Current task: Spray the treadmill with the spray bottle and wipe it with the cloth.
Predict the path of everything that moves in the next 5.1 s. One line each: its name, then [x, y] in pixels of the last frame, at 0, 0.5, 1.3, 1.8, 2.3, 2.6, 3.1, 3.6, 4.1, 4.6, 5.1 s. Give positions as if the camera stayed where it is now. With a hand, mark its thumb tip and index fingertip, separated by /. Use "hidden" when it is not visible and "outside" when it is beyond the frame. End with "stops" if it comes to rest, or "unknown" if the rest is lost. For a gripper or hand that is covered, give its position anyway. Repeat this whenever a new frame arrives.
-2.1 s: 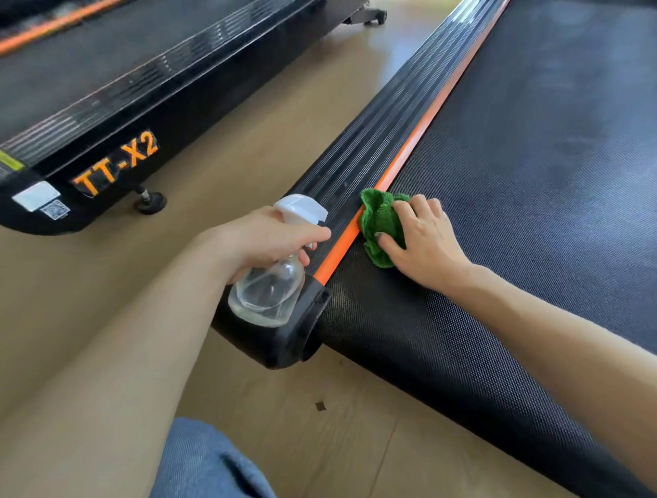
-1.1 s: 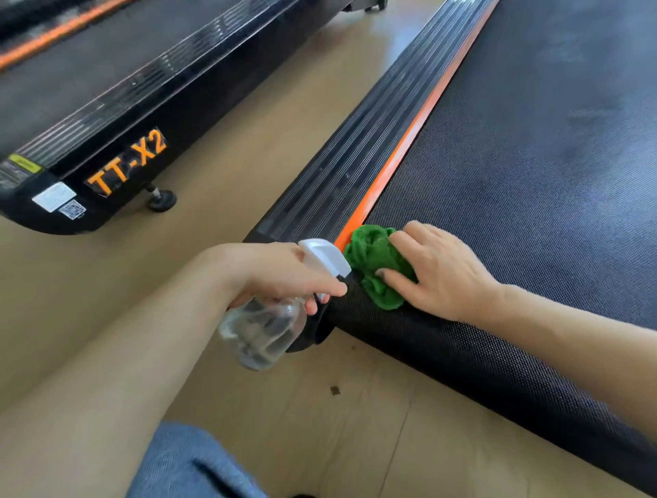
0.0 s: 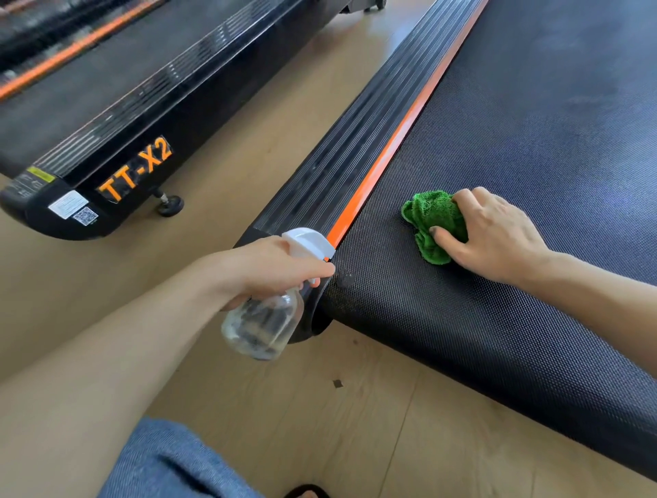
clear spray bottle with white nozzle: [273, 302] [270, 298] [264, 276] [267, 275] [270, 276] [272, 275] [281, 273] [285, 273] [315, 260] [353, 254] [355, 242]
green cloth: [433, 223] [432, 222] [352, 285] [346, 278] [349, 287] [330, 306] [424, 232] [342, 300] [369, 257] [466, 194] [457, 178]
left hand: [335, 268]/[312, 290] [330, 262]/[305, 286] [309, 232]/[296, 257] [312, 233]/[299, 255] [316, 233]/[303, 256] [322, 232]/[306, 256] [330, 234]/[316, 250] [337, 225]/[321, 249] [370, 211]/[357, 232] [411, 205]/[394, 226] [404, 193]/[389, 216]
right hand: [433, 230]/[460, 213] [431, 230]/[449, 201] [344, 296]/[340, 276] [339, 278]/[349, 266] [350, 300]/[353, 282] [335, 315]/[337, 309] [422, 236]/[446, 236] [338, 310]/[342, 283] [368, 264]/[383, 252] [470, 195]/[489, 195] [462, 178]/[477, 174]

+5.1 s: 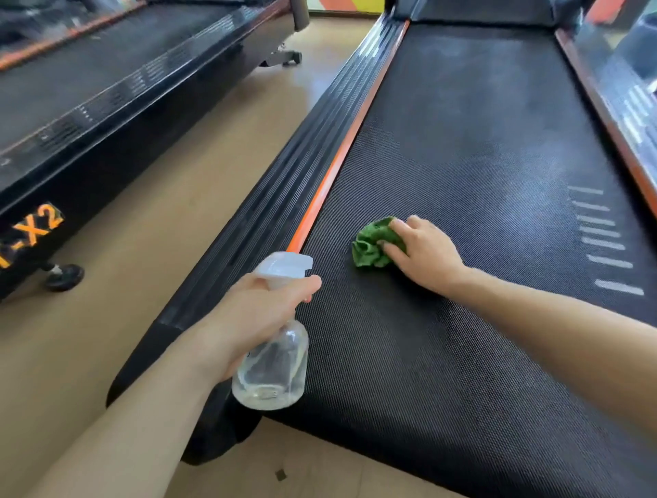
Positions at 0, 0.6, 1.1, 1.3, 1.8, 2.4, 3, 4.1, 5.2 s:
clear spray bottle with white nozzle: [275, 340] [279, 334] [293, 283] [296, 264] [305, 226] [297, 174] [321, 165] [312, 147] [344, 175]
green cloth: [377, 242] [355, 288] [431, 372] [452, 362] [385, 296] [360, 278] [351, 257] [358, 181] [353, 238]
left hand: [322, 282]/[311, 302] [317, 274]/[312, 296] [311, 224]/[302, 252] [312, 205]/[302, 232] [327, 172]/[321, 202] [337, 128]/[327, 161] [358, 128]/[350, 151] [345, 118]/[339, 129] [378, 146]/[370, 158]
right hand: [381, 244]/[395, 236] [359, 288]/[368, 274] [436, 370]/[438, 348] [460, 357]/[459, 339] [385, 291]/[399, 287] [355, 264]/[379, 274] [350, 253]/[366, 253] [357, 180]/[371, 179] [357, 239]/[371, 242]

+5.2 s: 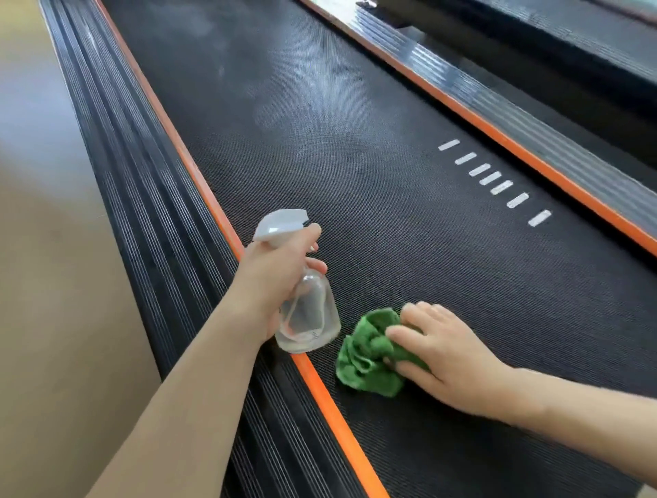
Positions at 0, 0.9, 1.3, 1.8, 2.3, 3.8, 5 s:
clear spray bottle with white nozzle: [302, 290] [318, 284] [314, 282] [309, 281] [306, 278] [286, 254] [257, 226]
green cloth: [373, 351] [391, 286] [378, 301] [357, 203] [360, 251] [362, 341] [304, 224]
left hand: [319, 226]/[316, 245] [334, 223]/[333, 241] [329, 220]/[329, 240] [325, 217]/[325, 237] [321, 215]/[321, 235] [294, 190]/[300, 216] [242, 178]/[253, 187]
right hand: [388, 353]/[393, 337] [399, 277]/[403, 266] [393, 303]/[401, 292] [365, 200]/[377, 193] [372, 246]/[380, 238] [375, 340]/[382, 330] [311, 227]/[319, 220]

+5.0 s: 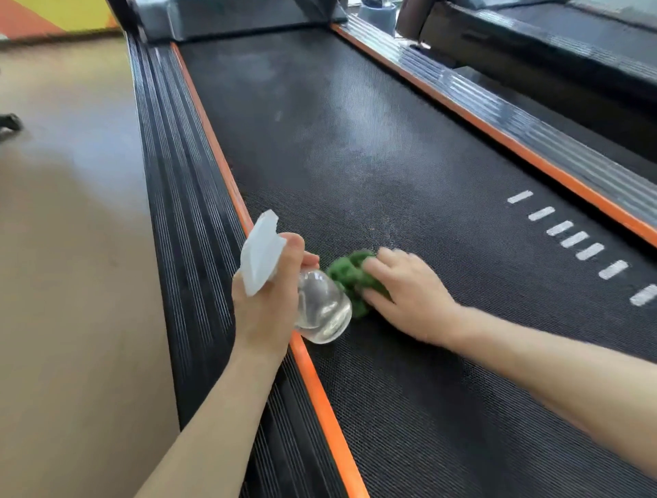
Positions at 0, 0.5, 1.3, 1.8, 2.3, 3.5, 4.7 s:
clear spray bottle with white nozzle: [306, 290] [309, 289] [310, 290] [311, 288] [310, 291] [337, 282] [301, 287]
green cloth: [354, 281] [359, 199] [366, 228] [359, 276] [367, 333] [372, 322] [368, 294]
left hand: [295, 236]/[305, 246] [294, 236]/[303, 241] [297, 233]/[307, 240] [300, 232]/[314, 241] [301, 229]/[318, 243] [361, 226]/[369, 247] [354, 247]/[339, 261]
right hand: [361, 287]/[370, 278] [369, 196]/[378, 188] [376, 230]/[387, 222] [368, 276]/[374, 264] [382, 339]/[391, 327] [375, 328]/[386, 322] [376, 296]/[397, 297]

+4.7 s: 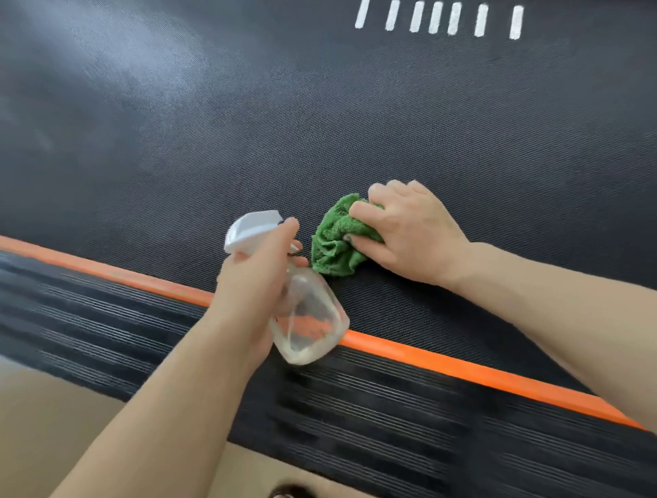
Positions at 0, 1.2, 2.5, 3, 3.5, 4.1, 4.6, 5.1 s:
clear spray bottle with white nozzle: [295, 296] [228, 258] [134, 237] [140, 214] [136, 222] [104, 224] [88, 227] [44, 261]
green cloth: [341, 235] [305, 256] [237, 177] [227, 210] [275, 123] [255, 202] [279, 199] [282, 197]
left hand: [297, 217]/[298, 241] [217, 192]/[223, 214] [126, 160]/[142, 184] [127, 146]/[144, 170] [144, 153]/[151, 175] [122, 158]/[130, 184] [100, 160]/[99, 190] [88, 200]/[88, 233]
right hand: [350, 231]/[362, 213] [310, 259]/[321, 237] [245, 175]/[261, 163] [233, 213]/[249, 201] [280, 121]/[303, 111] [259, 199]/[280, 186] [282, 203]/[309, 200] [288, 199]/[311, 200]

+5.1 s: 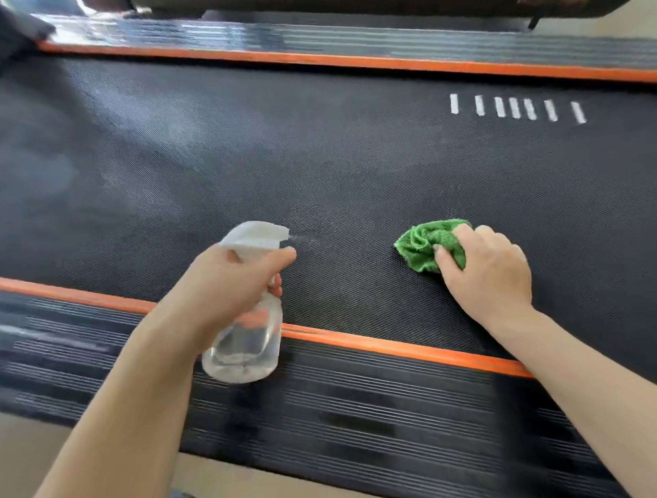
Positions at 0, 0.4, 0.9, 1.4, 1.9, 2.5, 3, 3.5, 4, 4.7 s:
clear spray bottle with white nozzle: [246, 313] [241, 314] [224, 296] [229, 272] [236, 281] [249, 298] [247, 302] [265, 315] [262, 327] [294, 365]
green cloth: [429, 244] [428, 244] [314, 277] [305, 257] [343, 291] [451, 318] [477, 308] [497, 301] [440, 313] [544, 319]
left hand: [301, 247]/[287, 281] [293, 250]/[284, 279] [273, 231]/[266, 254] [263, 205]/[260, 233] [286, 217]/[279, 242] [313, 247]/[292, 278] [311, 272]/[287, 280] [345, 288]/[305, 282] [340, 308]/[302, 304] [358, 343]/[338, 355]
right hand: [441, 246]/[461, 246] [441, 243]/[461, 242] [324, 278]/[334, 265] [314, 253]/[326, 244] [347, 283]/[355, 272] [457, 324]/[448, 310] [487, 309]/[470, 289] [491, 304]/[480, 286] [440, 327]/[443, 313] [548, 329]/[529, 306]

